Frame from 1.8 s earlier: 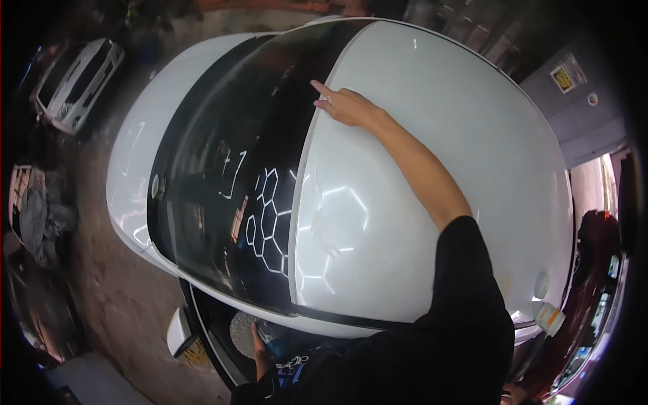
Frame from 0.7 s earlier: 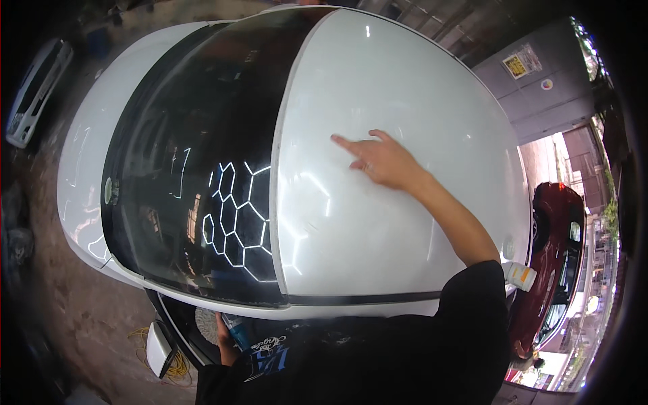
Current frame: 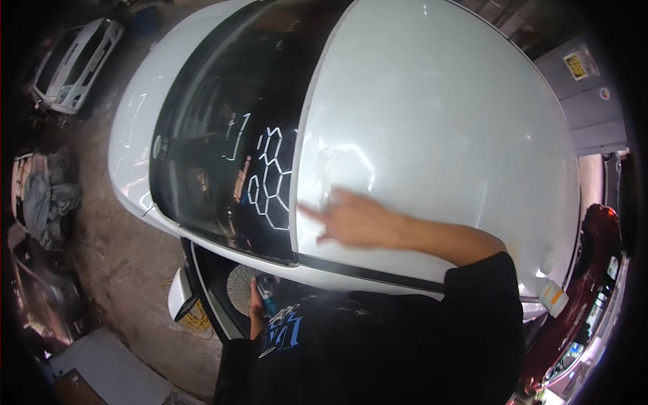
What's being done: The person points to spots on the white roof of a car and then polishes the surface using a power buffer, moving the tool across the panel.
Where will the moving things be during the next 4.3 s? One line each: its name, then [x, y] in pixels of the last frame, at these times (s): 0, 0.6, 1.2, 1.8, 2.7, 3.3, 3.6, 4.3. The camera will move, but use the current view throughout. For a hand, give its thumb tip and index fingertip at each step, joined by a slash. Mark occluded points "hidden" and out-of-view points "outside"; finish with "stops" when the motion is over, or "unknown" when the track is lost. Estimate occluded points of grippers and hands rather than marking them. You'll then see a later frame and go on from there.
teal power buffer with wool pad: [263, 293] [260, 300] [261, 295] [258, 297] [258, 286] [264, 292] [269, 300] [263, 313]
left hand: [253, 278]/[268, 276] [248, 285]/[265, 282] [247, 276]/[264, 274] [247, 282]/[264, 281] [250, 267]/[267, 267] [252, 280]/[269, 277] [248, 287]/[265, 283] [231, 305]/[247, 295]
right hand: [322, 242]/[304, 207] [309, 277]/[282, 242] [337, 215]/[316, 177] [465, 140]/[476, 112] [381, 46]/[392, 26] [386, 125]/[381, 93] [423, 183]/[424, 144] [385, 264]/[372, 229]

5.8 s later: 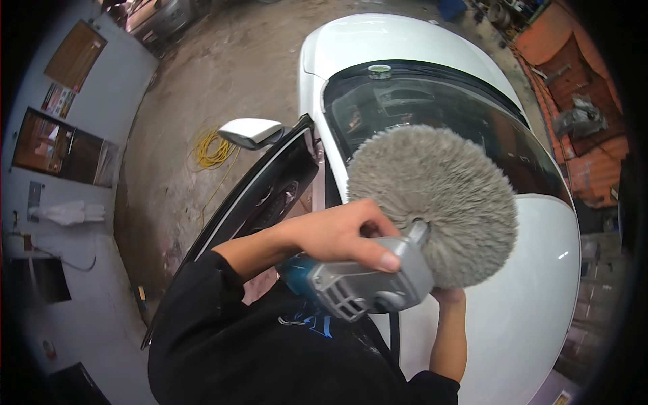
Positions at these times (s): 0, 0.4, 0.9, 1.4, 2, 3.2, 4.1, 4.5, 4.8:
teal power buffer with wool pad: [370, 273] [394, 209] [507, 212] hidden hidden hidden hidden hidden hidden
left hand: [400, 269]/[400, 258] [445, 94]/[452, 152] [308, 232]/[320, 259] [286, 198]/[296, 192] [349, 209]/[361, 186] [308, 188]/[301, 185] [236, 141]/[249, 149] [242, 90]/[238, 99] [253, 163]/[250, 171]
right hand: [441, 282]/[417, 232] [340, 282]/[355, 227] [523, 296]/[494, 153] unknown

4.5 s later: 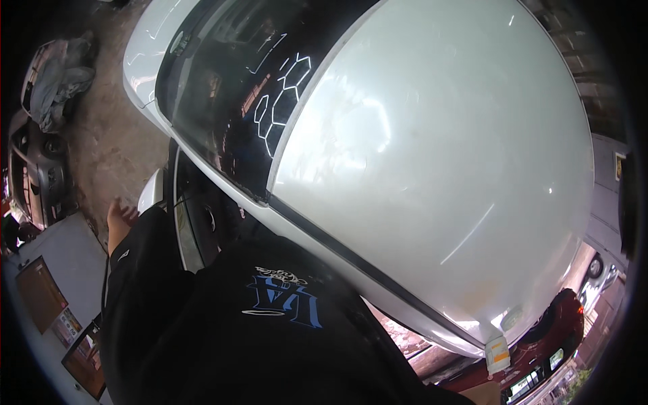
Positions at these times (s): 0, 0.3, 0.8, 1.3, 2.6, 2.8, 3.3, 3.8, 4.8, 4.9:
teal power buffer with wool pad: hidden hidden hidden [556, 249] [391, 177] [387, 180] [454, 225] [320, 107] [460, 160] [438, 134]
left hand: [113, 200]/[121, 201] [173, 220]/[181, 222] [232, 220]/[239, 226] [243, 230]/[248, 239] [353, 112]/[373, 101] [396, 129]/[405, 92] [497, 217]/[489, 124] [322, 54]/[336, 28] [499, 122]/[495, 110] [469, 86]/[471, 78]

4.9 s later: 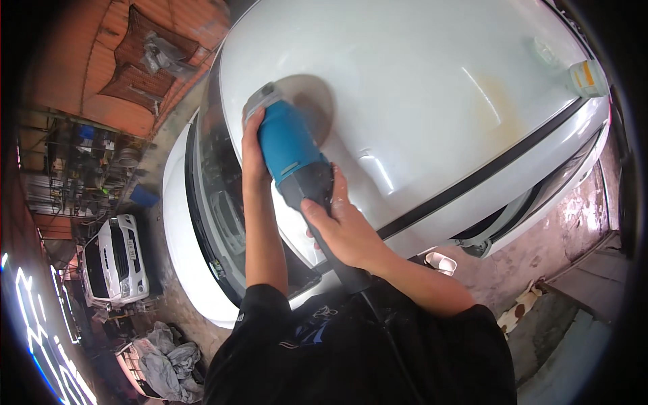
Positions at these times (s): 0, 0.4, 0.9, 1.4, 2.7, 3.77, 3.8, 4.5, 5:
teal power buffer with wool pad: [287, 140] [249, 211] [348, 162] [295, 200] [290, 224] [299, 231] [296, 232] [349, 261] [297, 264]
left hand: [259, 111]/[267, 102] [220, 194]/[232, 182] [320, 122]/[303, 105] [256, 171]/[268, 156] [252, 200]/[269, 184] [253, 203]/[277, 190] [250, 208]/[274, 194] [311, 238]/[273, 210] [260, 254]/[239, 233]
right hand: [306, 201]/[342, 171] [275, 268]/[299, 214] [363, 265]/[397, 201] [323, 278]/[357, 215] [320, 303]/[352, 240] [336, 308]/[361, 241] [334, 308]/[356, 241] [386, 331]/[396, 265] [352, 320]/[346, 262]

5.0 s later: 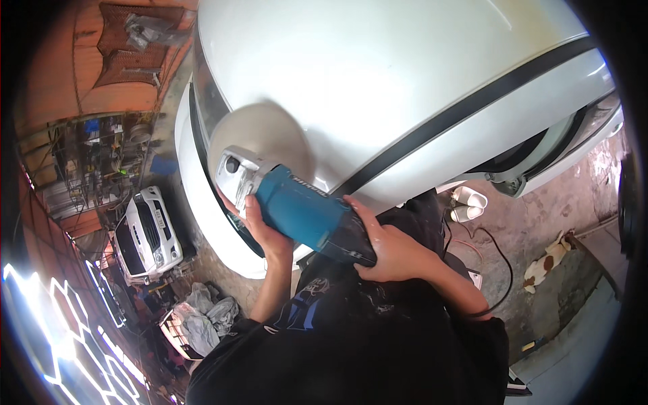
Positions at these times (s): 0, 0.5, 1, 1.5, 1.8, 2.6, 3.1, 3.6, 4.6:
teal power buffer with wool pad: [292, 205] [363, 207] [326, 212] [288, 200] [318, 163] [248, 163] [305, 65] [231, 159] [222, 84]
left hand: [247, 199]/[227, 179] [338, 195]/[263, 159] [292, 196]/[245, 178] [245, 186]/[233, 172] [268, 127]/[254, 106] [217, 149]/[224, 133] [259, 32]/[251, 38] [202, 150]/[211, 135] [190, 73]/[215, 61]
right hand: [362, 269]/[352, 198] [411, 289]/[429, 211] [389, 280]/[396, 203] [342, 278]/[345, 203] [356, 269]/[392, 187] [282, 218]/[312, 164] [344, 165]/[384, 92] [260, 209]/[277, 150] [240, 154]/[273, 86]

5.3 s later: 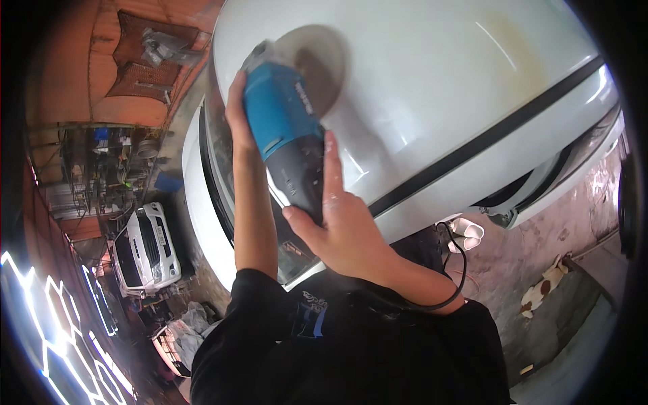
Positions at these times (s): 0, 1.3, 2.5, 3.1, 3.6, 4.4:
teal power buffer with wool pad: [280, 109] [359, 224] [358, 224] [307, 238] [366, 234] [341, 229]
left hand: [235, 76]/[269, 69] [316, 196]/[270, 158] [318, 189]/[273, 149] [262, 219]/[247, 199] [327, 194]/[299, 153] [293, 198]/[278, 164]
right hand: [291, 216]/[336, 142] [392, 314]/[407, 236] [387, 315]/[417, 239] [353, 304]/[363, 242] [397, 329]/[429, 257] [379, 318]/[405, 246]

